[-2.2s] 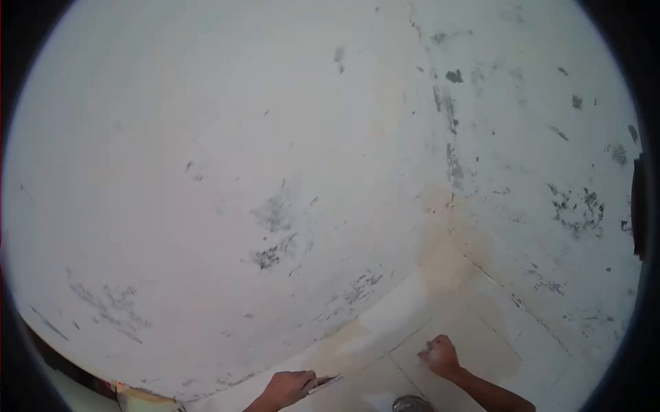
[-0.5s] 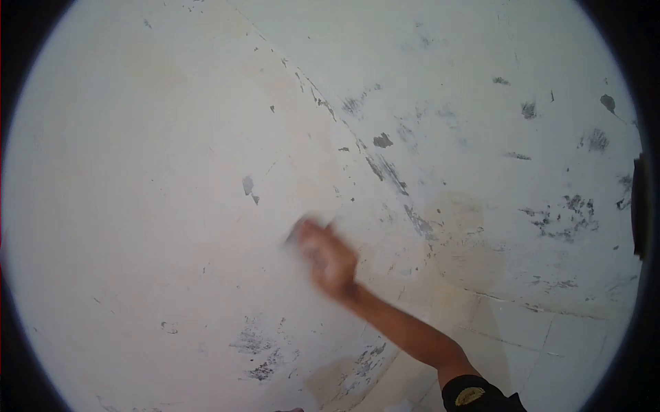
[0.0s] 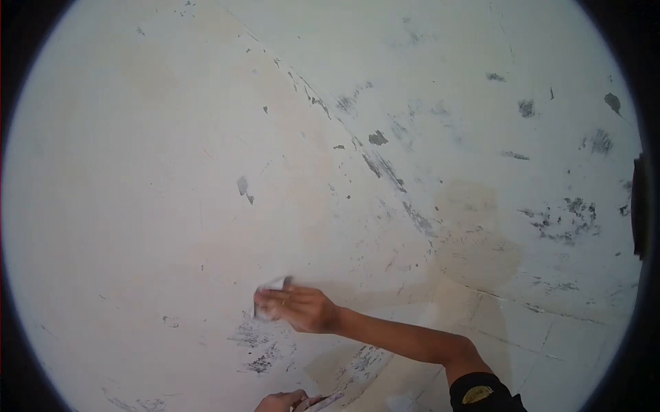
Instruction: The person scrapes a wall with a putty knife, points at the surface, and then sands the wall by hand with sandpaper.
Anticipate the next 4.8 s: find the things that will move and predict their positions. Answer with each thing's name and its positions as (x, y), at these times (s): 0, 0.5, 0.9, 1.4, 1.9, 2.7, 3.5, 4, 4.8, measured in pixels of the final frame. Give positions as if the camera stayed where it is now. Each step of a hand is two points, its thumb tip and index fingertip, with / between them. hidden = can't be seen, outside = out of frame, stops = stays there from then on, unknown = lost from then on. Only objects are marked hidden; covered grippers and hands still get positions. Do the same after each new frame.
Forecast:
small grey sandpaper piece: (269, 296) (287, 250) (319, 205) (283, 263) (320, 197) (292, 264) (325, 208) (281, 269) (315, 269)
long folded white sandpaper sheet: (316, 403) (312, 408) (287, 407) (291, 406) (285, 407) (283, 410) (284, 411) outside outside
left hand: (311, 402)/(305, 401) (304, 406)/(298, 406) (274, 403)/(273, 402) (278, 403)/(277, 403) (277, 403)/(272, 406) (272, 406)/(272, 406) (276, 408)/(273, 411) (287, 411)/outside outside
right hand: (284, 291)/(278, 290) (300, 260)/(291, 260) (315, 235)/(307, 231) (307, 251)/(296, 249) (323, 223)/(312, 223) (307, 256)/(300, 253) (321, 235)/(316, 236) (299, 279)/(290, 280) (328, 272)/(312, 224)

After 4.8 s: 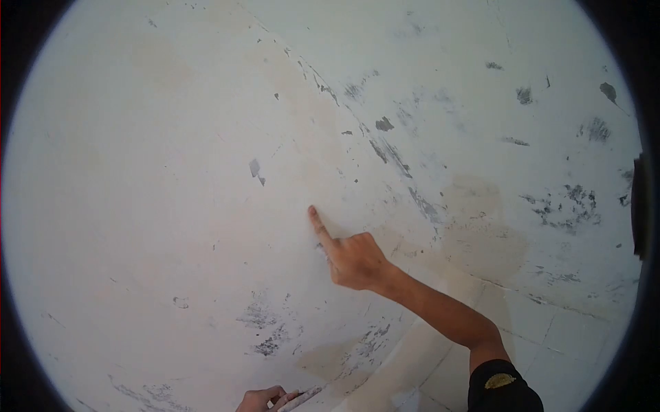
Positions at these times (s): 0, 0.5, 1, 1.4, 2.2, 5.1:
small grey sandpaper piece: (323, 250) (332, 231) (338, 222) (343, 214) (361, 215) (362, 151)
long folded white sandpaper sheet: (299, 400) (297, 402) (301, 404) (300, 403) (310, 408) hidden
left hand: (290, 397)/(285, 398) (287, 400)/(282, 403) (291, 401)/(285, 404) (291, 401)/(286, 403) (299, 406)/(296, 405) (278, 343)/(252, 338)
right hand: (335, 253)/(321, 206) (344, 231)/(324, 190) (337, 269)/(306, 231) (336, 226)/(326, 188) (361, 219)/(355, 215) (381, 181)/(379, 158)

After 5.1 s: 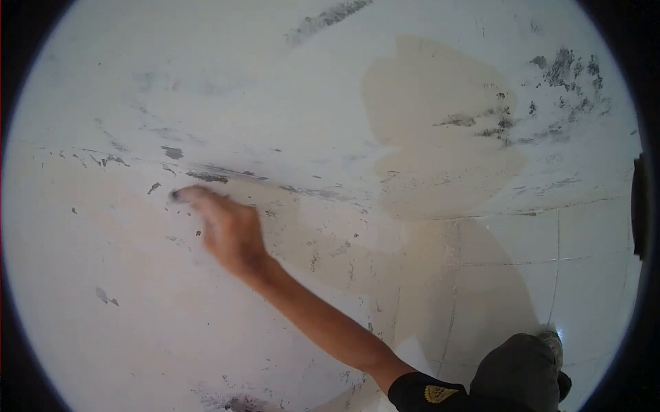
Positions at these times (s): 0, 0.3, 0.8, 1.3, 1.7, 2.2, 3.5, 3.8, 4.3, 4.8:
small grey sandpaper piece: (180, 197) (310, 215) (323, 216) (281, 211) (225, 225) (275, 221) (253, 262) (321, 249) (293, 264) (305, 243)
long folded white sandpaper sheet: hidden (234, 411) outside outside outside outside (297, 361) (294, 373) (269, 377) (271, 375)
left hand: (255, 411)/outside (254, 410)/outside outside (246, 406)/outside (246, 407)/outside (252, 409)/outside (286, 364)/(286, 364) (289, 379)/(278, 365) (272, 382)/(257, 370) (270, 379)/(263, 373)
right hand: (229, 210)/(202, 190) (313, 231)/(301, 211) (337, 230)/(324, 212) (304, 227)/(286, 212) (263, 240)/(247, 222) (293, 243)/(282, 224) (287, 278)/(259, 261) (327, 270)/(318, 250) (315, 267)/(304, 256) (315, 255)/(299, 251)

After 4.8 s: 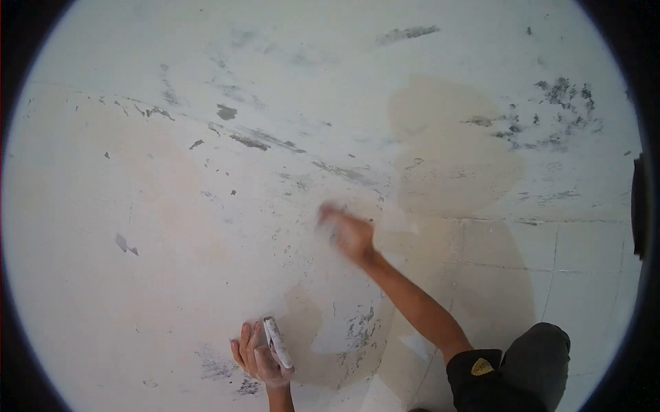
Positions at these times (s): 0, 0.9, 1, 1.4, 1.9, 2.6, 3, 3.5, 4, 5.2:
small grey sandpaper piece: (328, 217) (301, 251) (296, 259) (316, 212) (319, 214) (321, 220) (306, 250) (327, 214) (322, 220) (251, 274)
right hand: (335, 230)/(322, 224) (323, 243)/(311, 235) (325, 243)/(309, 237) (329, 227)/(313, 216) (330, 233)/(315, 222) (331, 235)/(319, 222) (328, 250)/(312, 241) (340, 222)/(327, 212) (331, 245)/(319, 228) (276, 258)/(253, 261)

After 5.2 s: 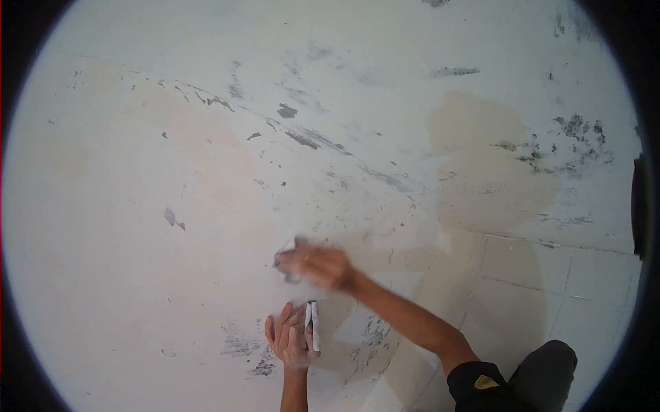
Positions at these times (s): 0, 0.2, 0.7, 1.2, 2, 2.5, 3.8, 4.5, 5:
small grey sandpaper piece: (290, 260) (326, 184) (289, 246) (316, 160) (279, 220) (281, 158) (250, 177) (230, 163) (200, 191)
long folded white sandpaper sheet: (312, 327) (305, 339) (293, 345) (288, 343) (288, 347) (289, 353) (301, 367) (282, 384) (278, 391)
left hand: (305, 327)/(303, 325) (298, 336)/(299, 335) (287, 343)/(284, 344) (282, 342)/(281, 340) (282, 346)/(282, 343) (282, 349)/(283, 349) (294, 363)/(294, 366) (277, 380)/(276, 385) (274, 387)/(272, 391)
right hand: (315, 248)/(294, 248) (335, 209)/(317, 195) (315, 238)/(293, 234) (321, 201)/(304, 187) (304, 217)/(284, 209) (301, 173)/(283, 164) (259, 200)/(239, 202) (251, 179)/(226, 171) (223, 201)/(196, 196)

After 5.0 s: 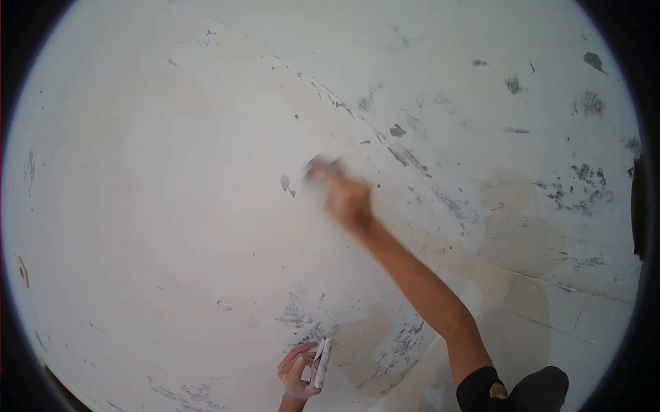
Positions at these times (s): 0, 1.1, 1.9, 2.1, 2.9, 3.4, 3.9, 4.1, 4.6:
small grey sandpaper piece: (320, 170) (301, 195) (294, 227) (282, 259) (295, 278) (337, 224) (297, 307) (349, 243) (315, 300)
long folded white sandpaper sheet: (322, 363) (316, 376) (313, 375) (304, 376) (312, 381) (311, 381) (316, 377) stops
left hand: (319, 358)/(315, 362) (311, 370)/(309, 376) (307, 372)/(304, 378) (300, 371)/(298, 377) (306, 379)/(302, 382) (306, 379)/(302, 383) (311, 376)/(307, 377) stops
right hand: (335, 183)/(318, 172) (324, 193)/(303, 187) (312, 222)/(298, 218) (304, 255)/(285, 255) (317, 263)/(298, 263) (340, 250)/(325, 237) (316, 301)/(302, 302) (350, 269)/(336, 256) (333, 297)/(318, 296)

